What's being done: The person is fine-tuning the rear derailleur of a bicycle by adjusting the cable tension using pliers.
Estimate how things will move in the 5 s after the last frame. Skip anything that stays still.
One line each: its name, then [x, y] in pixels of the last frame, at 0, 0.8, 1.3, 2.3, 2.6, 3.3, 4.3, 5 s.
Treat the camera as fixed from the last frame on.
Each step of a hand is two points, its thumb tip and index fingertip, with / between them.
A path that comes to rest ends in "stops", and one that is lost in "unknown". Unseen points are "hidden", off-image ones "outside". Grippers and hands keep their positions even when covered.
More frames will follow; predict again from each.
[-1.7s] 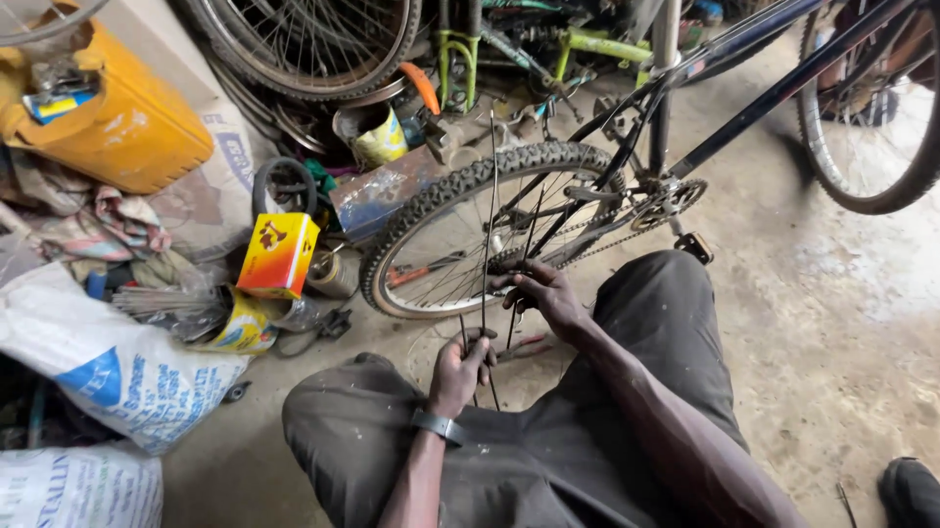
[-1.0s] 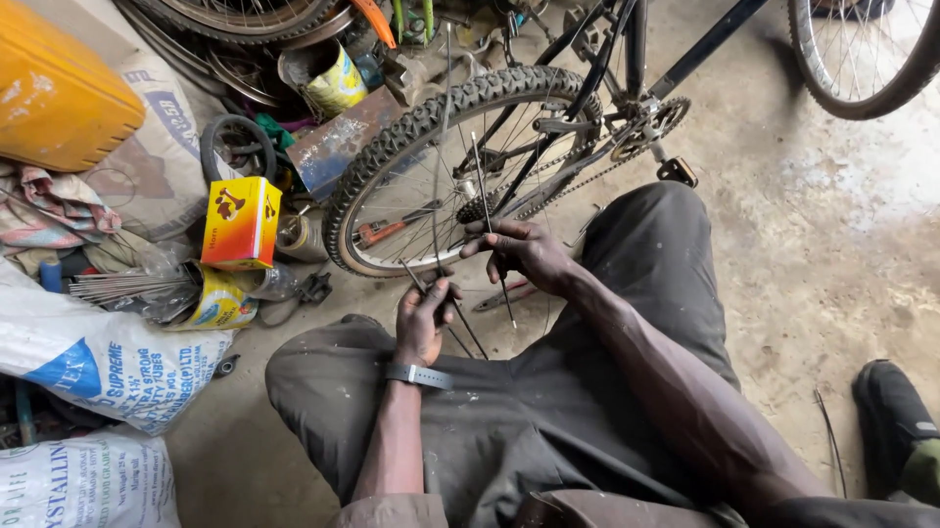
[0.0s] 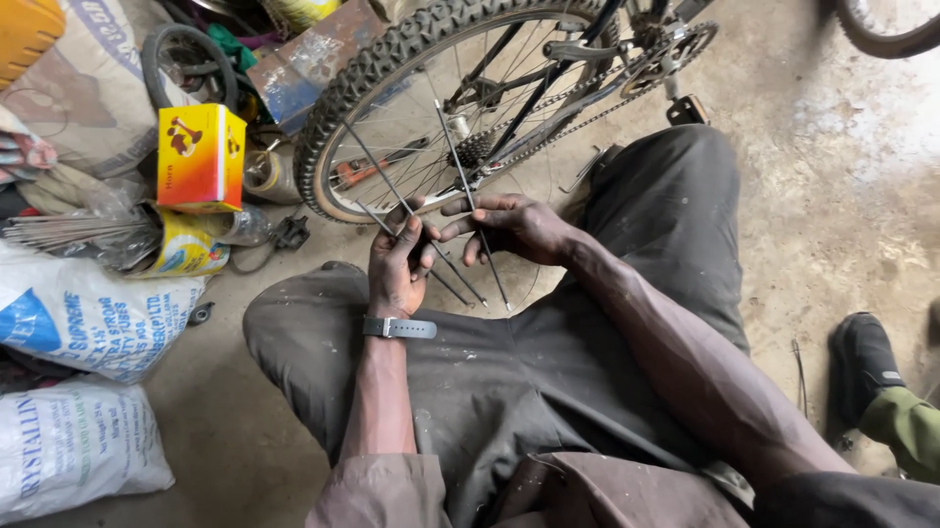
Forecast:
long black cable housing: [385, 179] [371, 138] [396, 112] [508, 140] [482, 143] [418, 151] [472, 183] [469, 229]
medium black cable housing: [473, 205] [475, 189] [489, 177] [536, 154] [511, 168] [452, 200] [485, 230] [472, 232]
short black cable housing: [413, 254] [418, 255] [430, 260] [458, 247] [440, 239] hidden hidden hidden
left hand: [410, 218]/[416, 201] [430, 223]/[435, 211] [453, 233]/[457, 224] [488, 245]/[489, 249] [444, 211]/[458, 222] [426, 182]/[439, 156] [478, 193]/[489, 192] [462, 256]/[460, 250]
right hand: [476, 212]/[445, 208] [475, 204]/[450, 197] [484, 194]/[467, 183] [508, 160]/[503, 149] [497, 153]/[495, 145] [454, 205]/[447, 218] [471, 222]/[476, 232] [557, 48]/[569, 10]

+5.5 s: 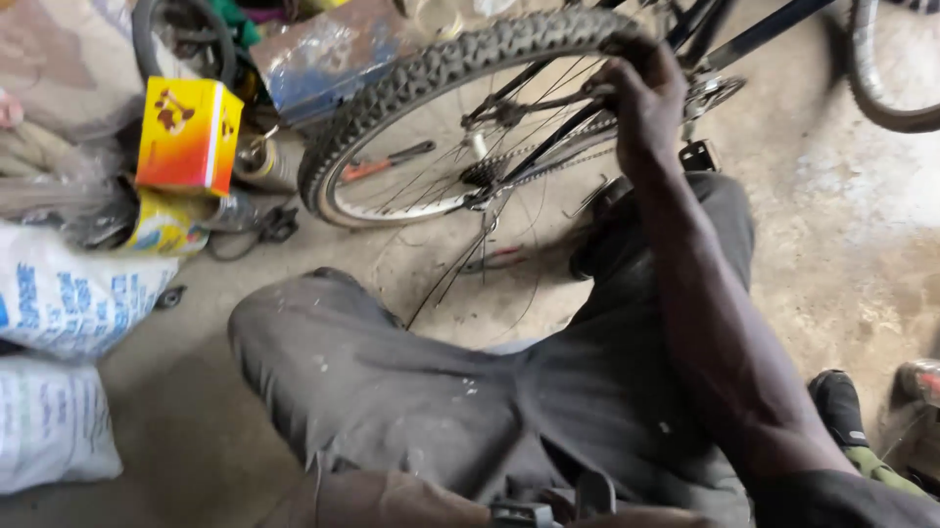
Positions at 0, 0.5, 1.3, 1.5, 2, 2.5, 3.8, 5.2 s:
dark blue bicycle: [702, 32] [658, 77] [723, 86] [723, 86] [704, 54] [671, 75] outside [775, 24]
thin silver inner cable: hidden hidden outside outside outside [905, 11] outside hidden
left hand: [500, 278]/[502, 243] [477, 173]/[474, 139] outside outside outside outside outside outside
right hand: [610, 69]/[620, 35] [526, 134]/[516, 121] outside outside outside outside outside outside

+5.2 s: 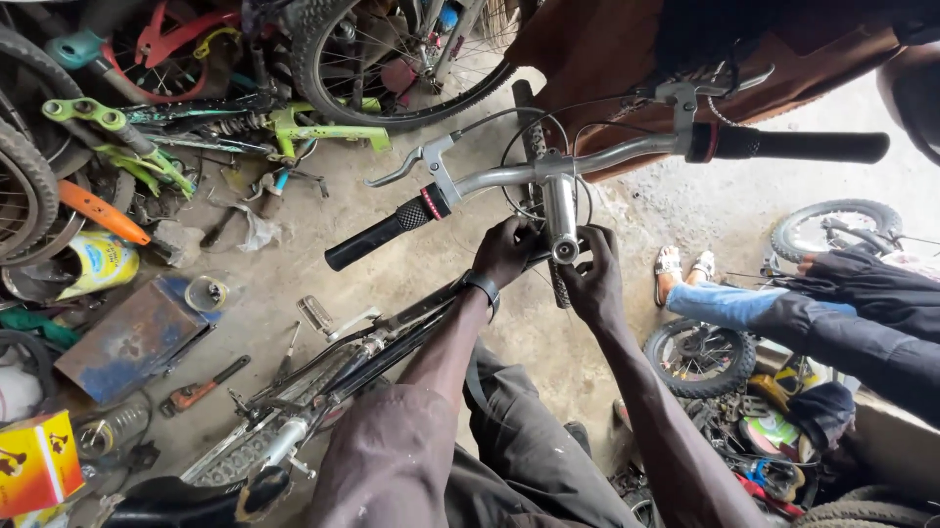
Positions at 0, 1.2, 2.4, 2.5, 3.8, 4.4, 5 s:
dark blue bicycle: [389, 345] [386, 331] [370, 348] [367, 347] [376, 366] [416, 304] [405, 303]
thin silver inner cable: hidden hidden [439, 247] [425, 252] [616, 330] [584, 155] [440, 48]
worn grey cable housing: [507, 113] [503, 72] [528, 58] [518, 51] [588, 125] [520, 118] hidden
left hand: [536, 236]/[535, 237] [503, 277]/[500, 251] [449, 300]/[449, 295] [459, 286]/[460, 279] [525, 467]/[521, 432] [424, 128]/[424, 103] [423, 125]/[426, 105]
right hand: [560, 257]/[570, 228] [507, 78]/[506, 53] [513, 47]/[574, 53] [538, 73]/[549, 74] [635, 182]/[621, 190] [584, 197]/[587, 173] [538, 137]/[538, 128]

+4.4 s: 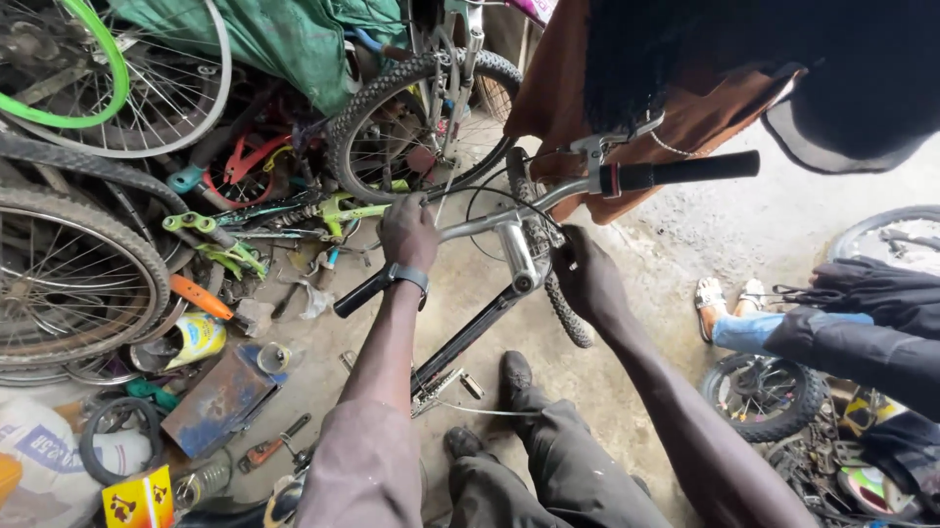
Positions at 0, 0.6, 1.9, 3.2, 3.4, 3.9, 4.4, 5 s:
dark blue bicycle: [441, 359] [432, 360] [409, 371] stops
thin silver inner cable: [551, 220] [430, 158] [492, 310] [565, 420] [549, 442] [542, 466] [506, 446] [410, 507]
worn grey cable housing: [507, 195] hidden [500, 418] outside outside outside outside outside
left hand: [428, 214]/[427, 196] [426, 213]/[426, 198] [508, 444]/[516, 426] outside outside outside outside outside
right hand: [556, 253]/[557, 234] [511, 212]/[512, 204] [498, 353]/[490, 345] [479, 459]/[477, 461] [465, 526]/outside outside/[450, 524] [535, 374]/[529, 386] outside

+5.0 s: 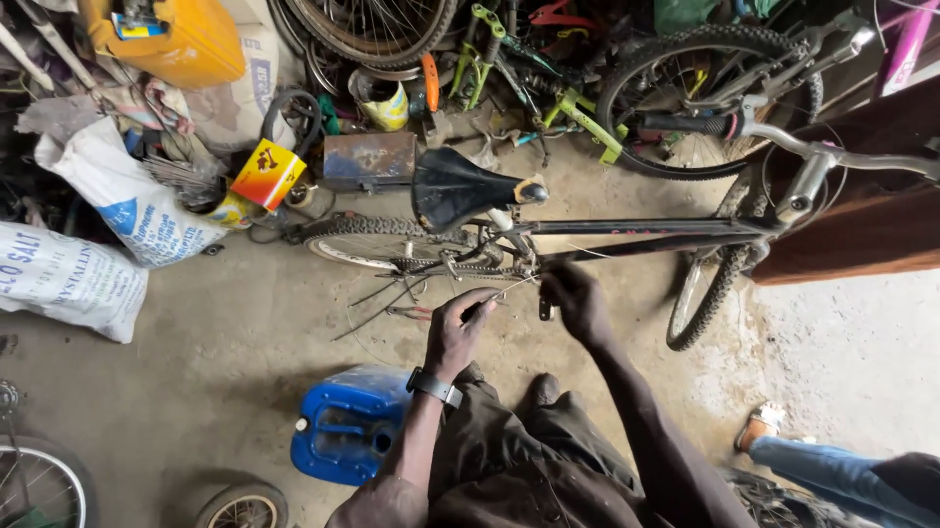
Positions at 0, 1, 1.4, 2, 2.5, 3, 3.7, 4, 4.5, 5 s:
thin silver inner cable: [587, 252] [494, 235] [519, 253] [485, 260] [474, 259] [413, 251] [449, 246] [463, 244] [484, 241] [484, 241]
worn grey cable housing: [492, 296] [452, 256] [422, 243] [370, 285] [387, 318] [367, 286] [319, 227] [351, 244] hidden hidden
left hand: [490, 301]/[500, 295] [442, 272]/[452, 263] [398, 270]/[404, 256] [319, 297]/[326, 287] [334, 310]/[338, 303] [320, 265]/[326, 264] [317, 222]/[325, 226] [345, 246]/[355, 251] [337, 267]/[343, 273] [328, 254]/[336, 256]
right hand: [539, 277]/[540, 277] [468, 257]/[467, 254] [552, 219]/[548, 226] [492, 246]/[490, 251] [467, 274]/[443, 261] [413, 258]/[409, 262] [439, 256]/[436, 252] [409, 298]/[408, 292] [387, 300]/[383, 293] [395, 317]/[393, 316]

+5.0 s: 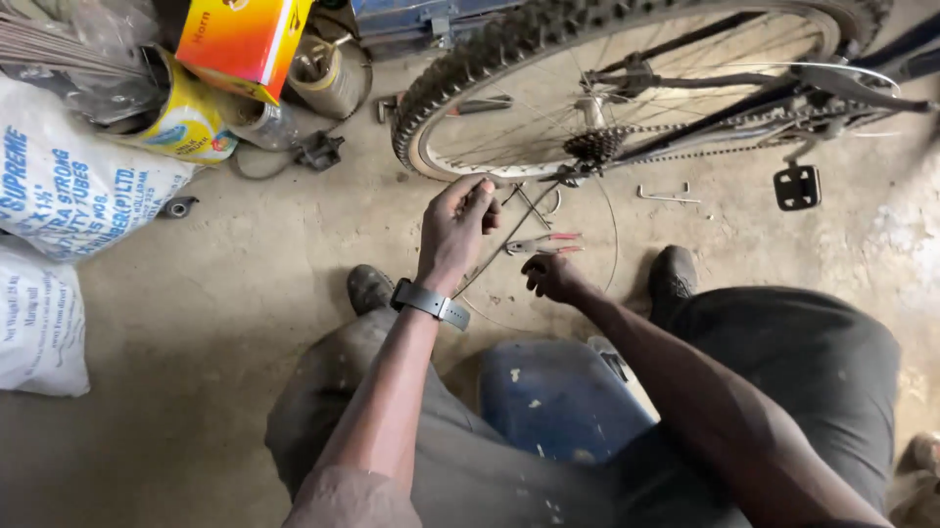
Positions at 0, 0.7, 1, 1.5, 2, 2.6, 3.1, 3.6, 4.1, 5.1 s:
long black cable housing: [507, 242] [524, 207] [537, 252] [648, 249] [658, 256] [621, 188] [627, 185] [607, 260] [540, 348] [541, 378]
worn grey cable housing: hidden hidden [493, 188] [550, 227] [545, 234] [528, 204] [544, 197] [517, 212] [474, 275] [452, 276]
left hand: [487, 187]/[500, 187] [463, 196]/[480, 185] [471, 187]/[486, 185] [533, 202]/[543, 198] [522, 152]/[545, 141] [507, 116]/[525, 101] [496, 101]/[523, 96] [373, 71]/[385, 53] [223, 78]/[232, 40] [175, 72]/[194, 30]
right hand: [532, 275]/[525, 273] [494, 255]/[492, 264] [536, 257]/[538, 260] [628, 242]/[654, 220] [596, 238]/[597, 248] [577, 230]/[579, 244] [561, 216]/[553, 207] [596, 268]/[578, 278] [614, 372]/[571, 354] [593, 375]/[589, 379]

